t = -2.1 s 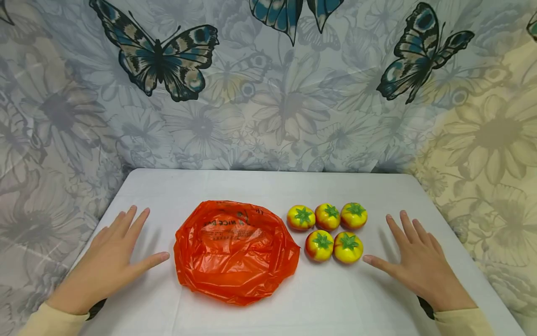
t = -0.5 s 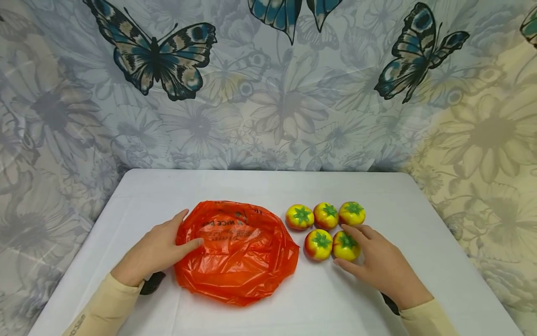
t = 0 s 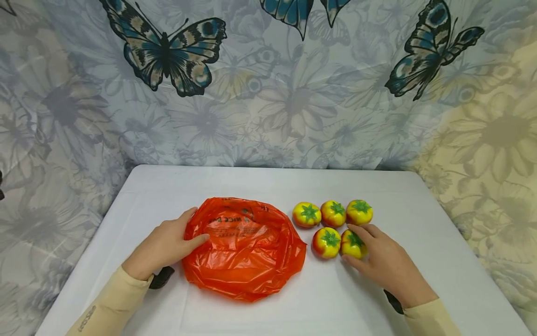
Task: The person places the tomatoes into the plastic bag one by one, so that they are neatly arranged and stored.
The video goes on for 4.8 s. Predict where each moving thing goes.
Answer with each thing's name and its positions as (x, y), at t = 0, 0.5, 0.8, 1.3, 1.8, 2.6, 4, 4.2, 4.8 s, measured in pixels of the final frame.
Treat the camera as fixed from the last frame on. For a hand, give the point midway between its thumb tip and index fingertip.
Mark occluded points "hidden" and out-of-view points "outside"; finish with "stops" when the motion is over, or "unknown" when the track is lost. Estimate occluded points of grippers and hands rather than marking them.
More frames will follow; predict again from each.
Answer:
yellow-red tomato: (354, 245) (351, 224) (316, 212) (250, 208) (223, 215) (222, 221) (218, 224) stops
right hand: (352, 243) (350, 222) (315, 211) (247, 209) (220, 216) (219, 220) (229, 220) (253, 220) (322, 239)

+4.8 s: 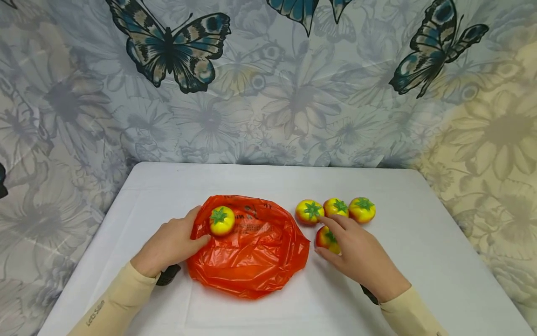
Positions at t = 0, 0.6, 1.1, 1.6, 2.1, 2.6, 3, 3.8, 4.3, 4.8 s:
yellow-red tomato: (330, 241) (329, 241) (329, 240) (318, 225) (288, 213) (259, 212) (251, 213) (248, 218) stops
right hand: (326, 237) (331, 242) (330, 241) (320, 227) (287, 216) (258, 215) (250, 215) (248, 219) stops

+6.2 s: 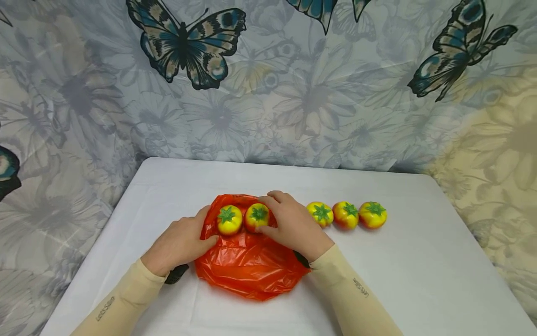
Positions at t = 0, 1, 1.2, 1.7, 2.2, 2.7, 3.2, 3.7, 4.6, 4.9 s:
yellow-red tomato: (373, 216) (373, 216) (373, 216) (373, 216) (374, 215) (374, 214) (378, 212) (382, 207) (306, 214) (273, 223)
right hand: (266, 216) (376, 202) (376, 205) (375, 210) (376, 211) (375, 211) (381, 209) (384, 204) (305, 213) (272, 224)

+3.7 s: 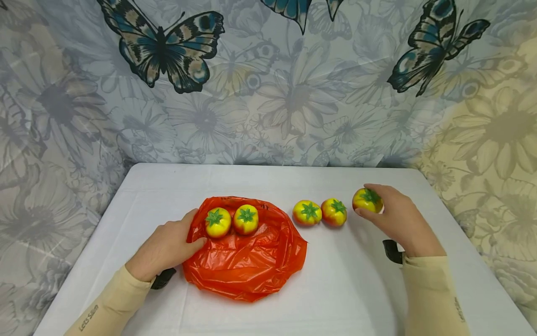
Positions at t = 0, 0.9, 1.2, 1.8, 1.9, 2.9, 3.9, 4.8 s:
yellow-red tomato: (368, 203) (291, 212) (259, 223) (220, 243) (218, 247) (212, 257) stops
right hand: (368, 200) (289, 211) (257, 223) (218, 244) (215, 248) (208, 258) (210, 257) (275, 225)

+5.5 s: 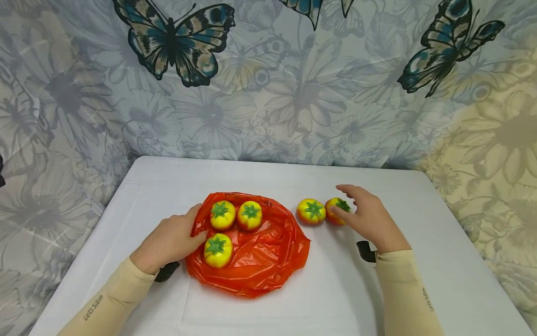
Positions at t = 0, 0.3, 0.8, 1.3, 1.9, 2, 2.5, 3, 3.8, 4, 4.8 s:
yellow-red tomato: (337, 211) (337, 211) (337, 212) (340, 210) (344, 203) (343, 202) (334, 204) (309, 211) (258, 233) (253, 238) (247, 254)
right hand: (342, 199) (342, 203) (338, 206) (342, 205) (347, 199) (345, 198) (334, 200) (308, 208) (255, 233) (249, 239) (246, 258)

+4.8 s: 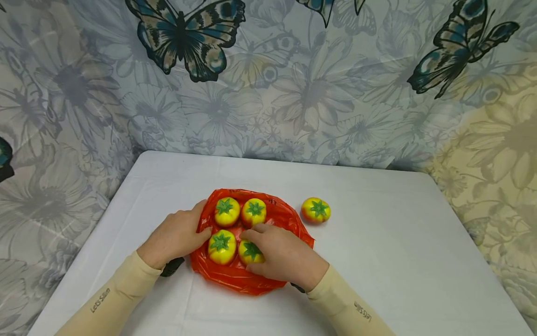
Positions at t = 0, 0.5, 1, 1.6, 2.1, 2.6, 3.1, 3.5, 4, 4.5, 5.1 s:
yellow-red tomato: (315, 211) (315, 211) (315, 211) (315, 211) (315, 211) (315, 210) (314, 211) (314, 208) (303, 209) (290, 217) (275, 229)
right hand: (251, 255) (250, 259) (250, 259) (275, 227) (313, 201) (314, 207) (312, 209) (313, 206) (300, 209) (285, 218) (270, 230)

